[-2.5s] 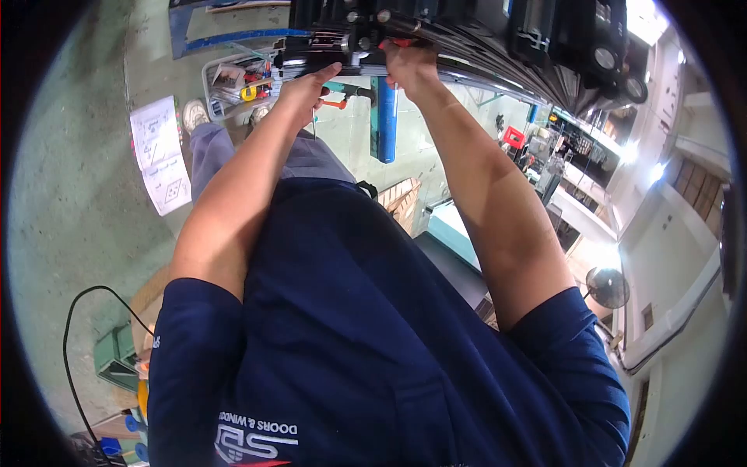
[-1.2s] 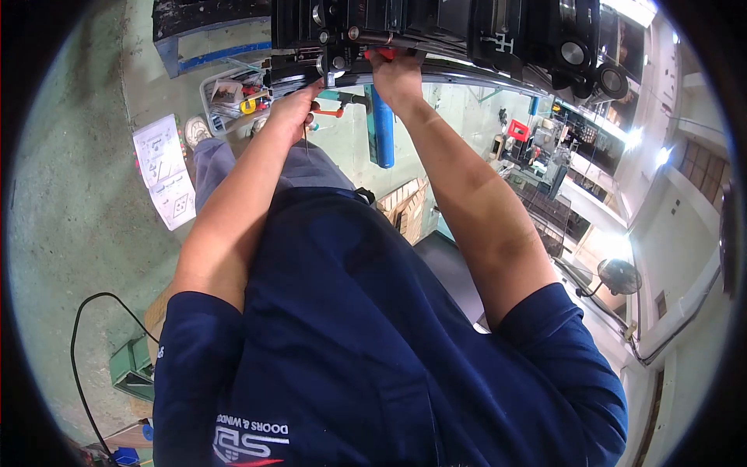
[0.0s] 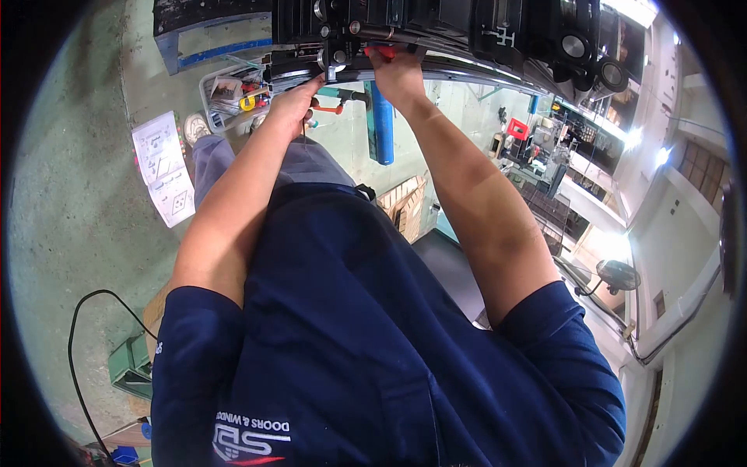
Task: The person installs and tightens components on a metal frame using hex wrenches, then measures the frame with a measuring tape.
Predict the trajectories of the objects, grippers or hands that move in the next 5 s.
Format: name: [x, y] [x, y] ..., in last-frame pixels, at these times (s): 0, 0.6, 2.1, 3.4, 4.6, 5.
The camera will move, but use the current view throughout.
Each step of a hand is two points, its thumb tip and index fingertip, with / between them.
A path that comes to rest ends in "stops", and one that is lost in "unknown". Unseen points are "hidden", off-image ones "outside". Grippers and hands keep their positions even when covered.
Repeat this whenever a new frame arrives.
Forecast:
red-handled hex wrench: [383, 53] [383, 57] [362, 151] [326, 187] hidden hidden
long thin hex wrench: [305, 130] [304, 128] [332, 155] hidden hidden hidden
left hand: [329, 74]/[323, 88] [329, 74]/[326, 88] [338, 107]/[333, 100] [240, 183]/[230, 186] [226, 117]/[219, 108] [260, 100]/[254, 89]
right hand: [369, 54]/[378, 51] [370, 58]/[380, 58] [348, 150]/[344, 146] [317, 189]/[317, 185] [242, 106]/[252, 96] [254, 114]/[267, 98]

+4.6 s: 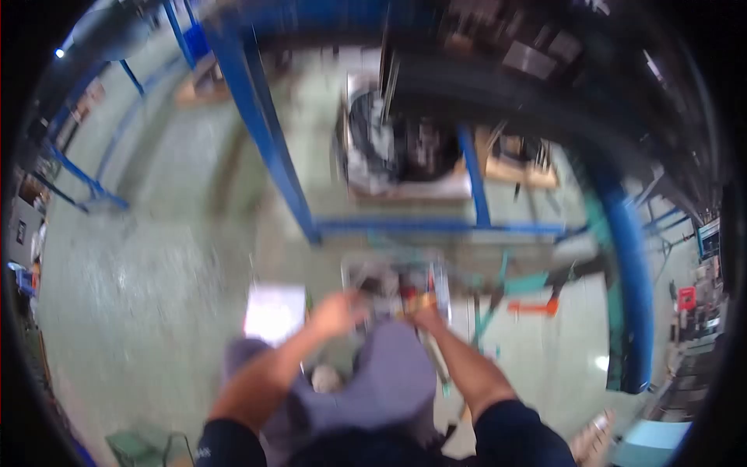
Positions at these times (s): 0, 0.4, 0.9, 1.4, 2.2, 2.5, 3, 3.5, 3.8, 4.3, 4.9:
yellow tape measure: [421, 302] [413, 285] [440, 275] [394, 266] [220, 76] [215, 105] [232, 123] [245, 142] [253, 141] [268, 166] [273, 168]
left hand: [367, 315]/[361, 299] [418, 285]/[411, 270] [465, 356]/[479, 260] [462, 384]/[489, 258] [258, 11]/[244, 28] [275, 46]/[254, 76] [347, 46]/[310, 85] [336, 87]/[349, 103] [354, 77]/[377, 97] [375, 105]/[366, 117] [358, 118]/[364, 115]
right hand: [400, 314]/[415, 305] [407, 311]/[431, 289] [471, 347]/[497, 269] [482, 348]/[514, 294] [549, 63]/[549, 51] [539, 80]/[542, 70] [529, 84]/[545, 74] [517, 83]/[536, 71] [514, 89]/[533, 76] [518, 92]/[548, 85] [488, 81]/[518, 68]

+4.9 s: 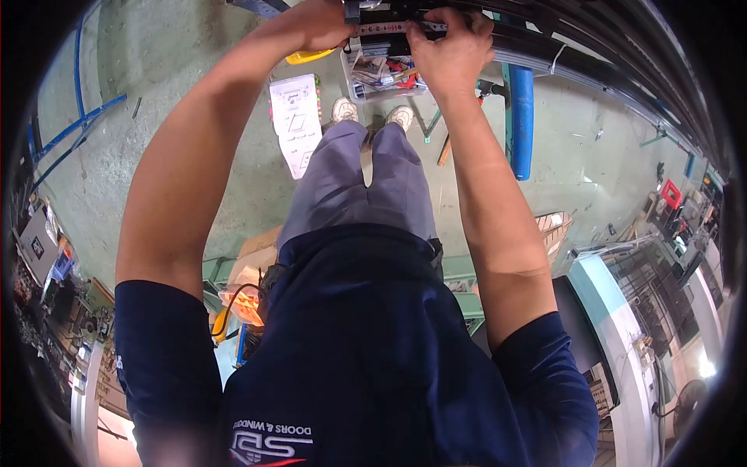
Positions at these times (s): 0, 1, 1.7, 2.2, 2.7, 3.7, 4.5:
yellow tape measure: [307, 55] [306, 42] [307, 41] [307, 38] stops
left hand: [347, 32]/[348, 21] [349, 26]/[350, 34] stops

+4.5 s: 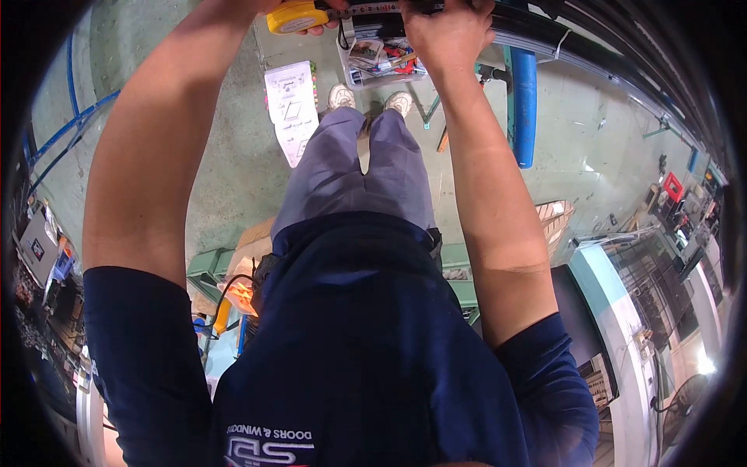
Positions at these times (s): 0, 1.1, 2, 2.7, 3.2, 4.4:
yellow tape measure: [295, 18] [296, 16] [295, 17] [297, 19] [266, 174] [317, 36]
right hand: [412, 3]/outside [411, 3]/outside [412, 1]/outside [412, 3]/outside [406, 173]/[418, 162] [504, 59]/[516, 45]

